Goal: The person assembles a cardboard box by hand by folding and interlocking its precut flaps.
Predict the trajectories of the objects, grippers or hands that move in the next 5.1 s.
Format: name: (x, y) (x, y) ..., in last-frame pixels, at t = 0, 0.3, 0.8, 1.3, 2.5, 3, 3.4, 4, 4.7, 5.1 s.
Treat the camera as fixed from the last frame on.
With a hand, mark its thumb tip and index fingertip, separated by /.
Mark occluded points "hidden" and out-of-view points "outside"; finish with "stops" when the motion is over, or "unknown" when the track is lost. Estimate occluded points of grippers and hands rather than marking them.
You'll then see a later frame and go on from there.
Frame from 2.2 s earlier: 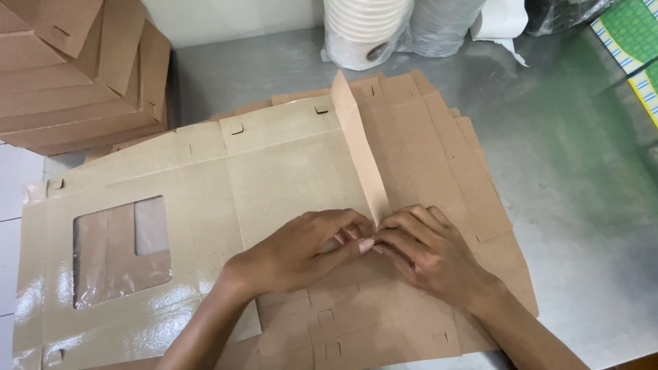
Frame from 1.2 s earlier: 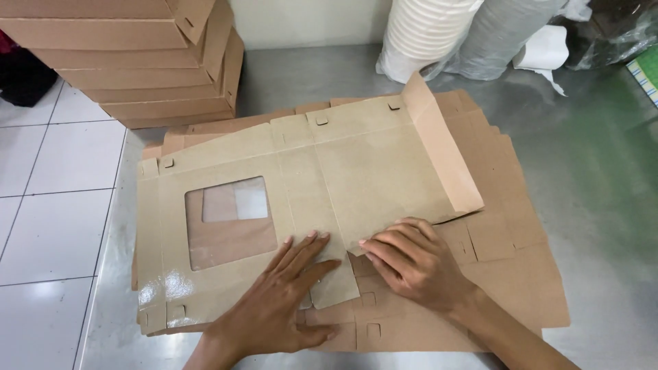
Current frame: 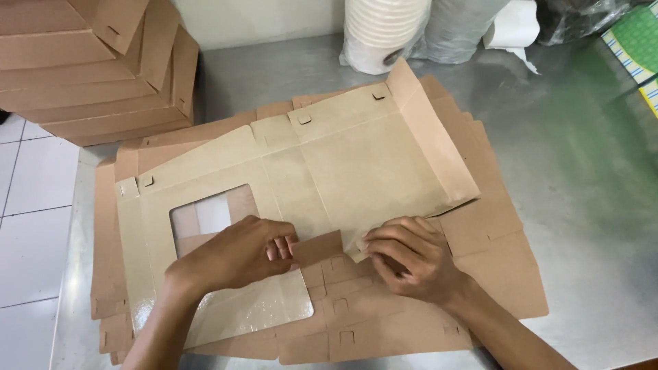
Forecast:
cardboard box with window lid: (298, 197) (298, 200) (308, 188) (315, 198) (319, 201) (321, 203) (317, 202) (318, 199) (314, 195) (311, 193)
left hand: (296, 267)/(291, 264) (296, 288)/(301, 258) (331, 240)/(333, 244) (348, 252)/(344, 263) (352, 252)/(354, 257) (353, 252)/(354, 254) (347, 247)/(346, 256) (349, 253)/(348, 254) (357, 264)/(354, 253) (358, 252)/(360, 244)
right hand: (371, 244)/(370, 250) (374, 242)/(371, 252) (352, 262)/(355, 265) (353, 271)/(356, 274) (363, 264)/(360, 268) (367, 259)/(367, 266) (363, 261)/(366, 266) (355, 256)/(359, 260) (359, 248)/(366, 259) (358, 248)/(366, 259)

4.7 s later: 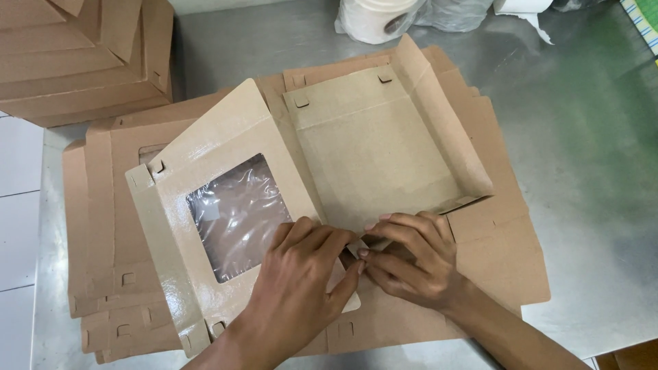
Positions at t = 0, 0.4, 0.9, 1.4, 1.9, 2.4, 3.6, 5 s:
cardboard box with window lid: (308, 187) (305, 186) (305, 191) (306, 187) (306, 181) (309, 177) (325, 185) (410, 203)
left hand: (358, 263)/(354, 251) (360, 253)/(362, 244) (349, 252)/(355, 258) (343, 239)/(357, 231) (349, 234)/(375, 211) (349, 224)/(374, 222) (351, 236)/(349, 257) (323, 222)/(335, 189)
right hand: (360, 246)/(368, 258) (359, 247)/(368, 259) (368, 239)/(366, 260) (361, 242)/(364, 258) (369, 246)/(366, 240) (365, 245)/(366, 243) (394, 243)/(390, 237) (310, 257)/(305, 217)

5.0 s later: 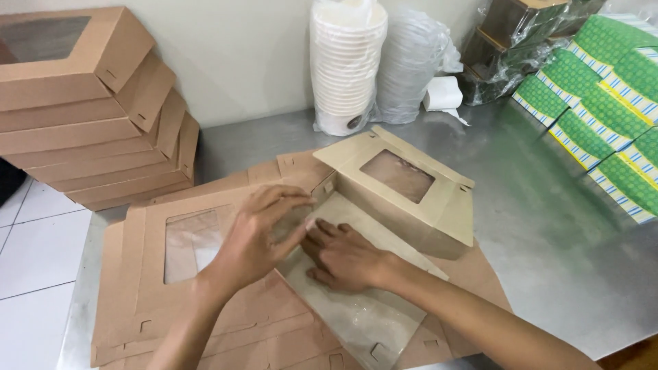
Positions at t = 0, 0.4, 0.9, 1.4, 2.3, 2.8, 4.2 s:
cardboard box with window lid: (370, 218) (379, 206) (377, 210) (376, 211) (366, 196) stops
left hand: (311, 225)/(316, 202) (301, 314)/(316, 278) (299, 277)/(300, 271) (311, 268)/(313, 266) (325, 269)/(325, 269) (327, 265)/(328, 262) (329, 264)/(328, 262)
right hand: (307, 273)/(302, 247) (300, 219)/(304, 191) (353, 256)/(337, 242) (335, 315)/(335, 280) (336, 272)/(340, 269) (338, 274)/(344, 277) (339, 272)/(336, 273)

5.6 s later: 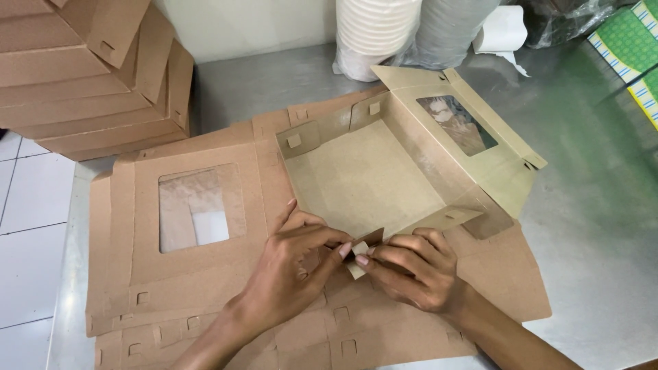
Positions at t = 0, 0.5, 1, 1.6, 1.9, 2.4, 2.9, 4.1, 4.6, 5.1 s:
cardboard box with window lid: (407, 168) (411, 171) (416, 172) (416, 174) (415, 172) (410, 175) (404, 177) (405, 172) (415, 170) (418, 176)
left hand: (351, 253)/(353, 247) (351, 258)/(356, 251) (349, 262)/(354, 259) (339, 252)/(344, 267) (343, 250)/(338, 264) (336, 250)/(330, 261) (321, 248)/(324, 257) (317, 238)/(325, 250) (323, 236)/(304, 237) (319, 209)/(338, 214)
right hand: (361, 257)/(359, 258) (357, 266)/(350, 263) (348, 263)/(345, 266) (345, 276)/(342, 275) (354, 278)/(355, 270) (348, 272)/(349, 271) (337, 268)/(332, 268) (341, 272)/(335, 253) (329, 255)/(328, 252) (329, 249)/(327, 241)

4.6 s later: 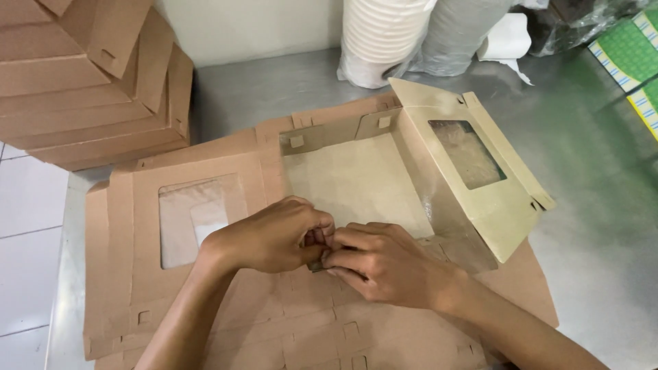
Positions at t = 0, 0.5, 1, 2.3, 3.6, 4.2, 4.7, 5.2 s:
cardboard box with window lid: (414, 180) (418, 185) (425, 188) (396, 191) (378, 190) (383, 188) (385, 193) (389, 203)
left hand: (321, 247)/(301, 250) (317, 220)/(335, 225) (423, 259)/(416, 234) (369, 263)/(379, 263) (377, 249)/(367, 265) (378, 246)/(372, 256) (380, 255)/(374, 261) (381, 258)/(378, 268)
right hand: (327, 267)/(326, 264) (327, 260)/(325, 251) (476, 260)/(437, 238) (420, 217)/(407, 221) (382, 231)/(362, 220) (382, 229)/(367, 220) (385, 248)/(369, 245) (396, 253)/(401, 261)

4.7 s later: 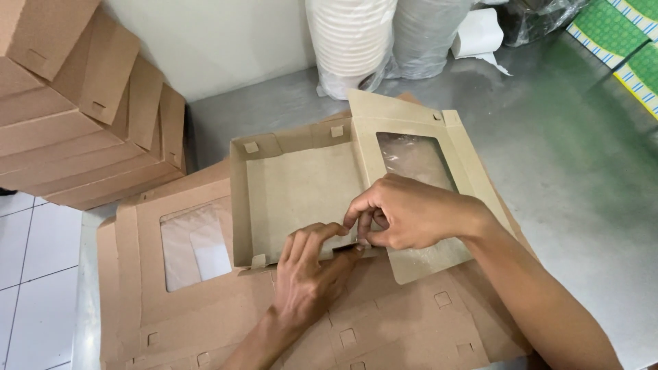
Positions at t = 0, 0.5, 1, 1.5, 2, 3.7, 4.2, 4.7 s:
cardboard box with window lid: (358, 188) (364, 198) (360, 202) (357, 208) (351, 207) (355, 202) stops
left hand: (361, 248)/(354, 255) (360, 251)/(357, 261) (357, 261)/(361, 264) (353, 272)/(351, 265) (344, 264)/(351, 263) unknown
right hand: (361, 240)/(348, 239) (377, 245)/(383, 252) (385, 242)/(384, 249) (373, 245)/(373, 251) (360, 245)/(362, 254) (356, 259)/(384, 265) (364, 259)/(391, 264) (364, 258)/(390, 265)

